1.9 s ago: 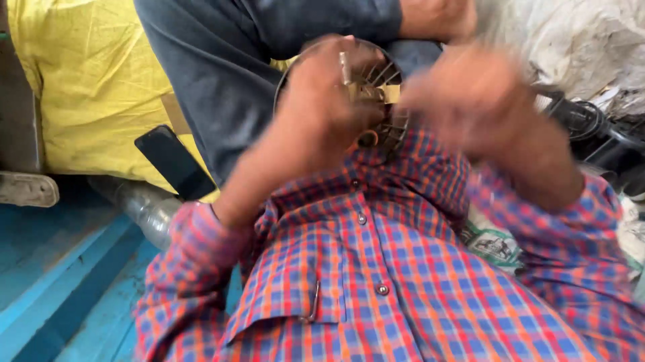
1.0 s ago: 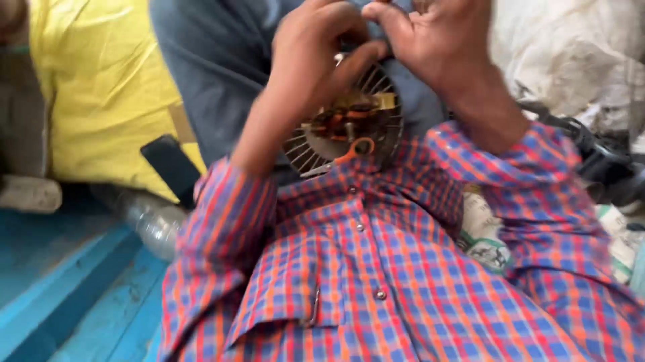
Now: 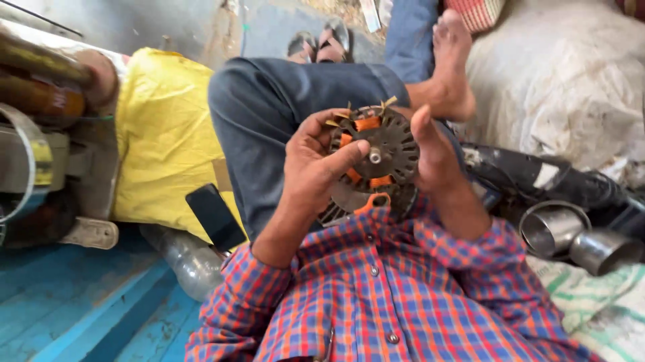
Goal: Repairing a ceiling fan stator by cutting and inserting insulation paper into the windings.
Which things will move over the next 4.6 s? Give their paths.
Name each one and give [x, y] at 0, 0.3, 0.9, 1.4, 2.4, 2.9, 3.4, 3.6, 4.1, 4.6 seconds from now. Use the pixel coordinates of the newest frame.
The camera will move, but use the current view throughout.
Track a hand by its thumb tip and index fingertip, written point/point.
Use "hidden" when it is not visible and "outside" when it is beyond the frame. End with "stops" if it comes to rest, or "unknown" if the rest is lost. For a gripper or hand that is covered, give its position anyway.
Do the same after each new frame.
round slotted fan stator with shaft: [375, 153] [370, 149] [374, 148] [374, 145] [368, 155] [378, 151] [354, 161] stops
orange-handled scissors: [367, 207] [367, 207] [367, 207] [367, 207] [367, 207] [367, 207] [367, 207] [367, 207] [352, 207] [363, 193]
tan insulation paper sheet: [223, 175] [223, 175] [223, 175] [223, 175] [223, 175] [223, 175] [223, 175] [219, 166] [222, 166] [146, 169]
left hand: [363, 146]/[350, 114] [360, 140]/[338, 97] [369, 128]/[360, 112] [353, 153]/[340, 140] [359, 176]/[349, 135] [362, 165]/[357, 151] [226, 168]/[209, 160] [234, 164]/[211, 162] [239, 162]/[215, 153] [165, 160]/[124, 146]
right hand: [422, 109]/[370, 118] [404, 107]/[377, 114] [404, 110]/[378, 114] [424, 117]/[388, 113] [360, 170]/[366, 144] [362, 169]/[368, 144] [411, 201]/[406, 186] [383, 226]/[358, 211] [381, 218]/[355, 202] [398, 212]/[370, 194]

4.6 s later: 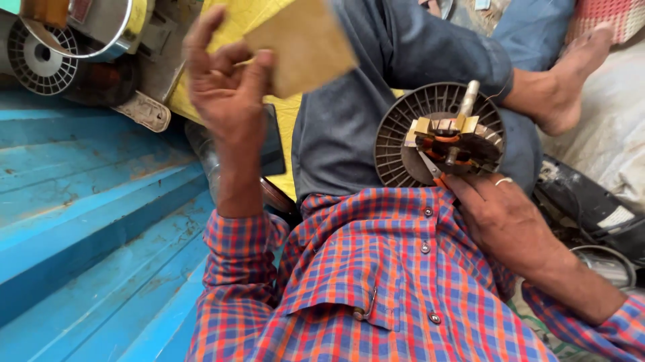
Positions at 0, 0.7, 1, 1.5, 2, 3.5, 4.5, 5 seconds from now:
orange-handled scissors: [435, 173] [433, 175] [477, 174] [454, 170] [445, 167] [449, 172] [432, 174] [422, 176]
tan insulation paper sheet: [300, 46] [488, 63] [480, 71] [490, 66] [486, 78] [499, 120] [476, 138] [462, 141]
left hand: [267, 57]/[235, 22] [438, 82]/[436, 48] [434, 87]/[435, 60] [437, 89]/[437, 51] [437, 96]/[438, 62] [444, 135]/[462, 96] [457, 125]/[454, 103] [437, 127]/[441, 111]
right hand: [468, 205]/[447, 177] [455, 201]/[438, 172] [486, 197]/[473, 163] [444, 218]/[437, 146] [439, 209]/[433, 142] [438, 183]/[443, 143] [429, 184]/[437, 137] [412, 191]/[421, 152]

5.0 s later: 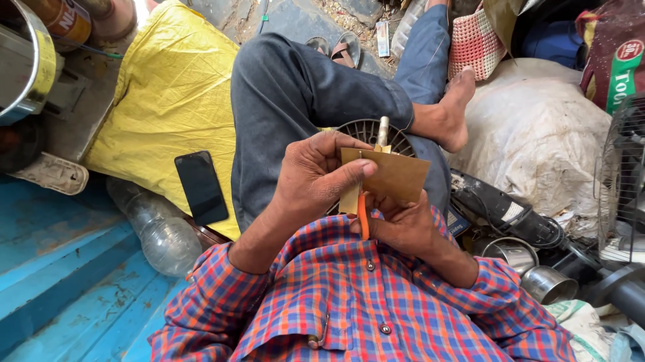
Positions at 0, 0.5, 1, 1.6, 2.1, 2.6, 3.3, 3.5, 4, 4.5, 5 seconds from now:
round slotted fan stator with shaft: [382, 147] [382, 147] [382, 147] [382, 147] [382, 147] [382, 147] [382, 147] [382, 147] [382, 147] [426, 144] [448, 154]
orange-handled scissors: [363, 209] [357, 206] [380, 202] [383, 212] [393, 208] [404, 203] stops
tan insulation paper sheet: [391, 175] [383, 177] [214, 84] [217, 138] [234, 122] stops
narrow tan insulation paper strip: [349, 197] [344, 199] [206, 110] hidden hidden hidden [398, 163] [402, 161] [408, 163] [407, 151] [400, 154]
left hand: [368, 167]/[369, 152] [362, 169]/[360, 161] [200, 86]/[194, 87] [197, 143]/[185, 139] [386, 191]/[397, 175] [376, 181]/[384, 172] [400, 166]/[399, 143] [405, 166]/[402, 138] [406, 164]/[409, 139] [412, 157]/[401, 110] [416, 134]/[429, 110]
right hand: [356, 224]/[359, 188] [354, 219]/[352, 192] [391, 216]/[385, 201] [409, 226]/[406, 209] [389, 227]/[390, 191] [420, 198]/[425, 190] [412, 171]/[417, 164] [417, 167]/[422, 158] [410, 171]/[424, 158] [415, 159]/[442, 125] [410, 164]/[438, 135]

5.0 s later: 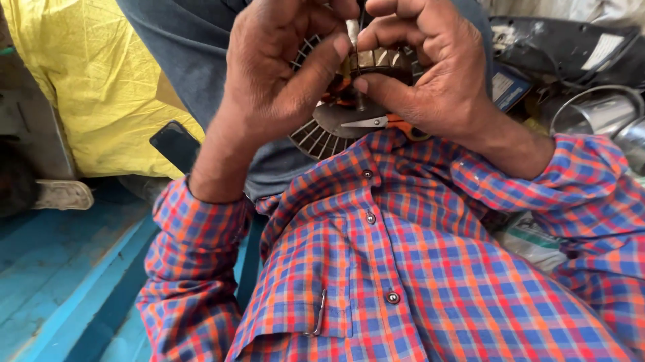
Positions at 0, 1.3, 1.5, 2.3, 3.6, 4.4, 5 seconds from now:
round slotted fan stator with shaft: [371, 66] [402, 78] [407, 65] [352, 85] [276, 113] stops
orange-handled scissors: [391, 122] [391, 122] [391, 122] [391, 122] [366, 131] [314, 150] [312, 145]
tan insulation paper sheet: [174, 98] [174, 98] [174, 98] [174, 98] [141, 108] [204, 72] [226, 68]
narrow tan insulation paper strip: [356, 60] hidden hidden [352, 77] [323, 64] stops
left hand: [338, 37]/outside [373, 103]/[365, 95] [361, 101]/[349, 96] [345, 98]/[337, 83] [142, 116]/[119, 110] [198, 96]/[171, 83] [219, 89]/[181, 68]
right hand: [359, 80]/[380, 16] [374, 92]/[382, 42] [373, 78]/[383, 42] [354, 102]/[358, 74] [399, 142]/[364, 125] [326, 186]/[291, 130] [321, 182]/[287, 127]

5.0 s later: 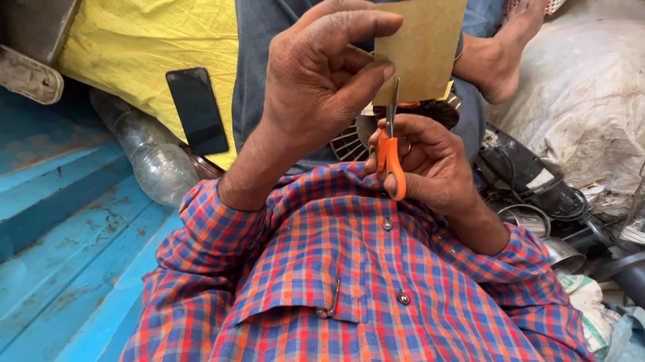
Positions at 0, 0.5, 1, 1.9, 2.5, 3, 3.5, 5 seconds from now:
orange-handled scissors: [390, 149] [389, 156] [398, 147] [414, 161] [388, 165] [373, 173] [367, 166] [415, 176]
tan insulation paper sheet: [419, 50] [441, 65] [447, 80] [463, 104] [426, 118] [416, 121] [301, 33] hidden
left hand: [386, 60]/[386, 25] [396, 80]/[412, 36] [405, 97]/[418, 60] [405, 132]/[431, 89] [417, 115]/[428, 84] [398, 102]/[418, 81] [265, 2]/outside [216, 33]/[211, 32]
right hand: [388, 182]/[386, 123] [385, 186]/[390, 126] [393, 179]/[399, 130] [404, 177]/[432, 100] [382, 175]/[386, 131] [368, 167]/[376, 136] [380, 182]/[368, 143] [432, 188]/[438, 162]

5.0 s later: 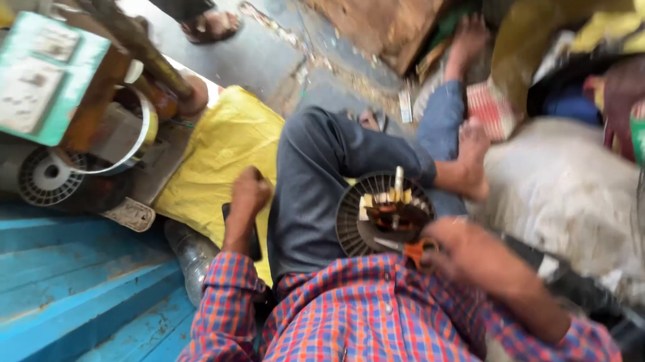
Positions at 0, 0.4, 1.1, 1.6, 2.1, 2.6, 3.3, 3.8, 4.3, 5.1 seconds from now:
round slotted fan stator with shaft: [397, 209] [397, 209] [412, 196] [418, 193] [418, 193] [418, 193] [418, 193] [426, 192] [429, 200] hidden
orange-handled scissors: [411, 249] [435, 236] stops
narrow tan insulation paper strip: hidden [400, 243] [415, 212] [425, 215] [433, 208] [436, 211] [452, 196] [443, 195] [440, 200] hidden
left hand: [258, 175]/[255, 175] [386, 216]/[387, 202] [389, 207]/[389, 195] [401, 210]/[402, 201] [433, 216]/[435, 195] [427, 212]/[435, 196] [434, 207]/[450, 184] [438, 202]/[436, 175] [428, 205]/[441, 176] [434, 218]/[427, 209]
right hand: [428, 257]/[426, 235] [400, 256]/[398, 222] [434, 214]/[438, 200] [453, 215]/[453, 199] [436, 217]/[438, 209] [436, 220]/[445, 205] [448, 205]/[454, 197] [436, 202]/[444, 190] [429, 219]/[444, 190] [431, 230]/[445, 206]

